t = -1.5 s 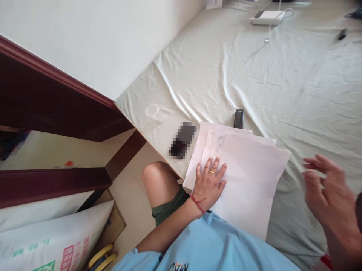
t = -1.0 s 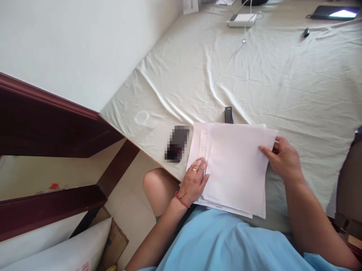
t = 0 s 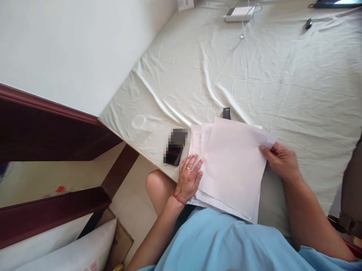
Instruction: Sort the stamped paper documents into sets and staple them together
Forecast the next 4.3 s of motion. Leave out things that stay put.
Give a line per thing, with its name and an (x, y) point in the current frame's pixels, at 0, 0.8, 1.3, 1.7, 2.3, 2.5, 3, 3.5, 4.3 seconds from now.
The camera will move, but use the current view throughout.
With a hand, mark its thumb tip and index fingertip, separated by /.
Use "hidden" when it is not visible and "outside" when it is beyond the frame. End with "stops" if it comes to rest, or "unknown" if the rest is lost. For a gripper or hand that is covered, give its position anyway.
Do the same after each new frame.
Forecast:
stack of white paper documents: (233, 167) (241, 167) (230, 167) (232, 166) (241, 169) (244, 168) (228, 171) (228, 174) (235, 123)
left hand: (200, 172)/(204, 160) (199, 170)/(201, 163) (200, 169)/(201, 162) (201, 171)/(202, 160) (200, 168)/(202, 160) (200, 167)/(201, 159) (195, 166)/(194, 157) (201, 169)/(192, 156) (191, 148)/(190, 138)
right hand: (260, 148)/(259, 148) (270, 147)/(275, 140) (260, 148)/(266, 154) (261, 148)/(262, 150) (280, 145)/(279, 145) (285, 146)/(284, 145) (253, 144)/(259, 152) (246, 150)/(254, 140) (258, 141)/(260, 143)

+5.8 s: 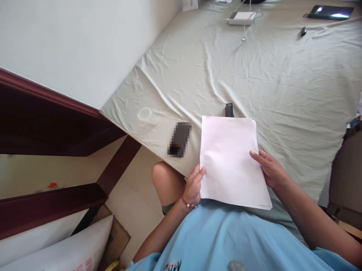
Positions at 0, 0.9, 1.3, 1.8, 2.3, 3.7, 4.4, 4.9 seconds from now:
stack of white paper documents: (232, 160) (223, 158) (224, 161) (228, 167) (230, 167) (234, 170) (243, 163) (242, 163)
left hand: (208, 166)/(210, 161) (193, 154)/(195, 147) (208, 147)/(209, 146) (215, 150)/(216, 142) (218, 147)/(219, 144) (218, 148)/(219, 149) (225, 142)/(229, 141) (225, 140)/(231, 140)
right hand: (246, 154)/(243, 151) (244, 160)/(238, 160) (244, 155)/(241, 152) (223, 130)/(220, 129) (220, 128)/(214, 127) (225, 128)/(226, 132) (219, 107)/(217, 105) (218, 109)/(216, 107)

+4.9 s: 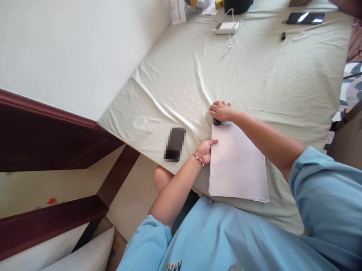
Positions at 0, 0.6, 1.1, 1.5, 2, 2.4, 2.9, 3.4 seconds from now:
stack of white paper documents: (238, 162) (239, 161) (231, 159) (224, 158) (232, 146) stops
right hand: (210, 112)/(209, 111) (212, 112)/(210, 110) (219, 97)/(220, 93) (240, 127)/(230, 131) (248, 130)/(248, 135) stops

